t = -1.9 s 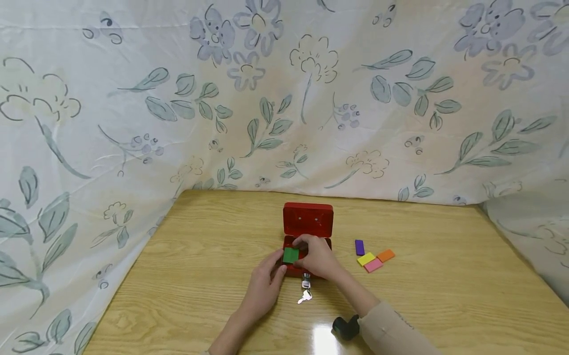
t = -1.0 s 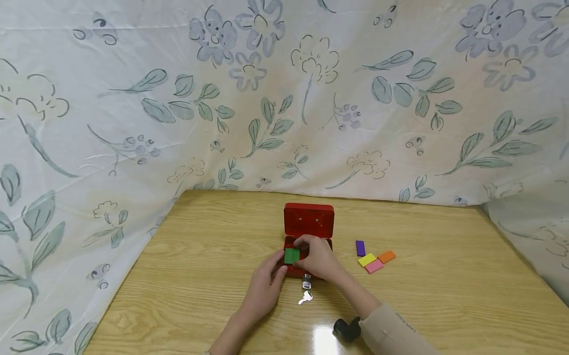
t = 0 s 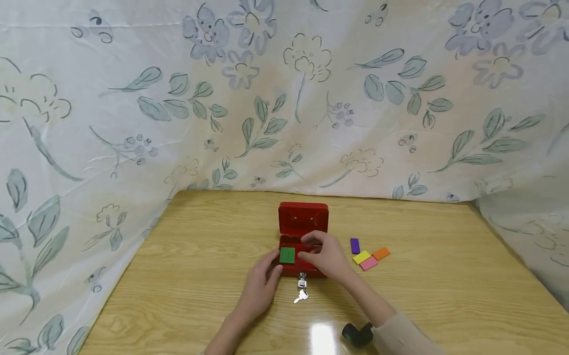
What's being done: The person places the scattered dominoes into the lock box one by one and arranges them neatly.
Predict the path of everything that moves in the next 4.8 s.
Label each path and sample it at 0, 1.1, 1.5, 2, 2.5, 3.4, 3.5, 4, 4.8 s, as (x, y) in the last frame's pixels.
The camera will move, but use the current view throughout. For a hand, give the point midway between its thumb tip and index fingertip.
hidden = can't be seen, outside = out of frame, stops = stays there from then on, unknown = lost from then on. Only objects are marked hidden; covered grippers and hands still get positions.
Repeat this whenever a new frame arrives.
right hand: (302, 249) (316, 252) (328, 249) (348, 244) (359, 239) (356, 239) stops

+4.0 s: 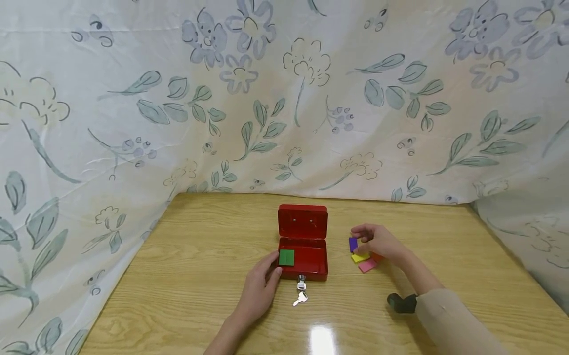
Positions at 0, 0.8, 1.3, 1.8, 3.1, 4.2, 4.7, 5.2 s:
purple domino: (353, 245) (352, 245) (354, 245) (353, 245) (343, 239) (335, 242) (319, 255) (311, 260)
right hand: (355, 242) (352, 243) (354, 244) (354, 244) (345, 239) (335, 243) (319, 257) (312, 261)

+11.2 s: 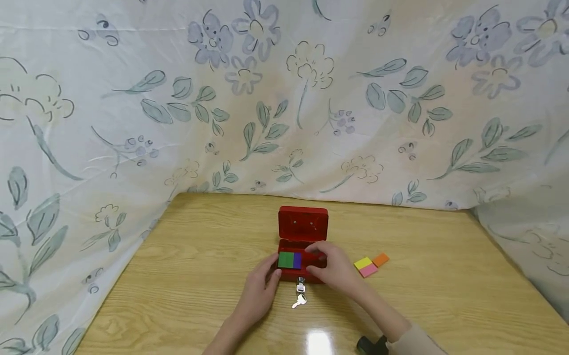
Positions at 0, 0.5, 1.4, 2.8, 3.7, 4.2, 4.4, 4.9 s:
right hand: (308, 262) (328, 258) (377, 262) stops

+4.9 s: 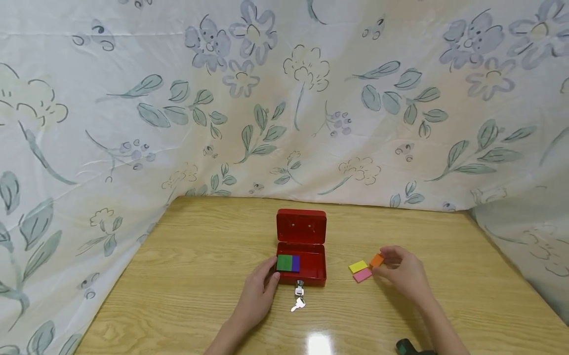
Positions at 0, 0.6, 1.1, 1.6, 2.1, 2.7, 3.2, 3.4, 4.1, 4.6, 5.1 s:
orange domino: (376, 260) (374, 255) (366, 257) (363, 258) (362, 258) (358, 258) (353, 258) (351, 258) (327, 259) (314, 261) (309, 259)
right hand: (379, 261) (375, 257) (369, 259) (366, 261) (365, 261) (361, 261) (356, 260) (353, 260) (330, 260) (316, 262) (310, 261)

